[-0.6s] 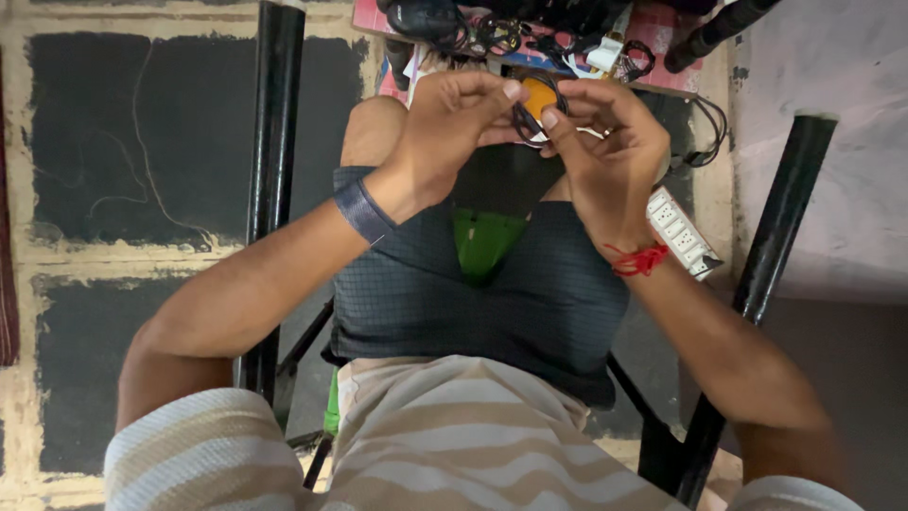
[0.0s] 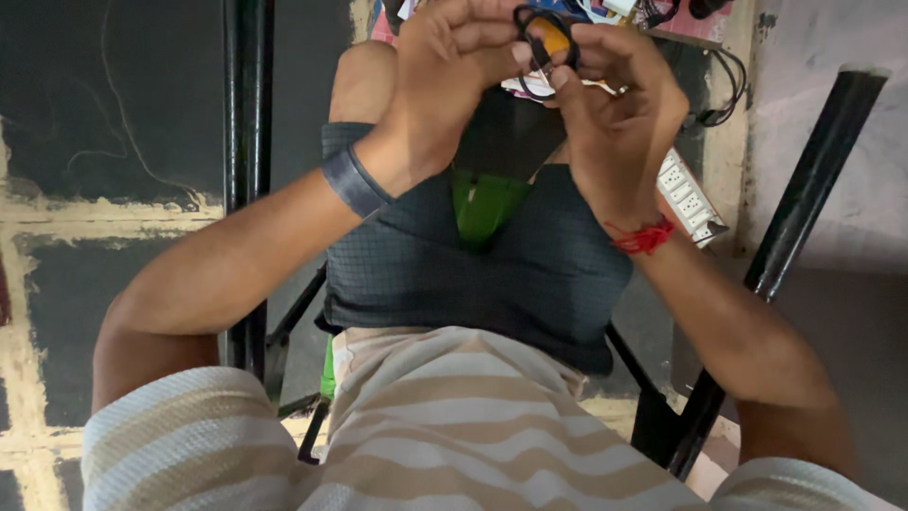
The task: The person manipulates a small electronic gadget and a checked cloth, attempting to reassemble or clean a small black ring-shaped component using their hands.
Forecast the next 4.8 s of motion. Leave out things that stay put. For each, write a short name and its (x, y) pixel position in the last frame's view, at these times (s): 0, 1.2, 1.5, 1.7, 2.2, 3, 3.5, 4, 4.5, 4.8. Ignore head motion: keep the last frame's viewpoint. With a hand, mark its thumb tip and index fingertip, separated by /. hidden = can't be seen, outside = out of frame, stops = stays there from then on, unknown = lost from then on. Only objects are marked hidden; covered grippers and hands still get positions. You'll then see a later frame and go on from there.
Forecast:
coiled black USB cable: (546, 51) (555, 64) (541, 77) (539, 75) (530, 73) (535, 95) (537, 91) (541, 81) (550, 70) (535, 68)
left hand: (522, 52)/(529, 16) (529, 64)/(568, 36) (547, 56)/(566, 39) (535, 52)/(555, 32) (532, 29)/(547, 24) (531, 59)/(536, 67) (529, 70)/(541, 64) (532, 64)/(551, 43) (530, 52)/(543, 35) (521, 51)/(532, 32)
right hand: (558, 73)/(580, 34) (573, 78)/(597, 43) (566, 78)/(578, 53) (581, 69)/(580, 44) (566, 78)/(565, 54) (562, 80)/(561, 56) (570, 72)/(571, 56) (557, 87)/(568, 55) (578, 60)/(586, 42) (584, 45)/(592, 29)

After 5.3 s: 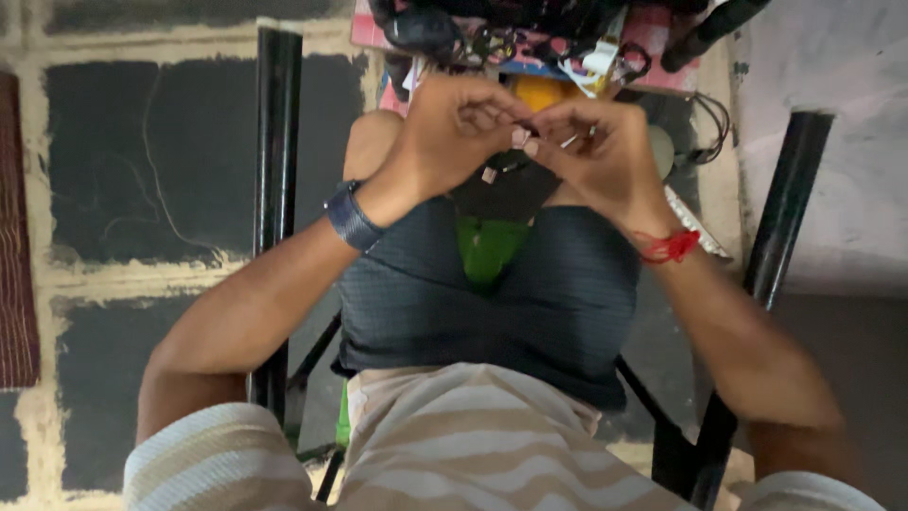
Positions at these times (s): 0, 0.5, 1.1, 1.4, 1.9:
coiled black USB cable: (516, 139) (537, 103) (528, 124) (523, 129) (518, 124)
left hand: (523, 134)/(529, 112) (527, 128)/(523, 91) (505, 120)/(520, 99) (502, 118)/(520, 104) (511, 132)/(510, 116)
right hand: (529, 142)/(534, 124) (563, 104)/(570, 90) (544, 128)/(545, 96) (532, 148)/(533, 115) (530, 137)/(531, 118)

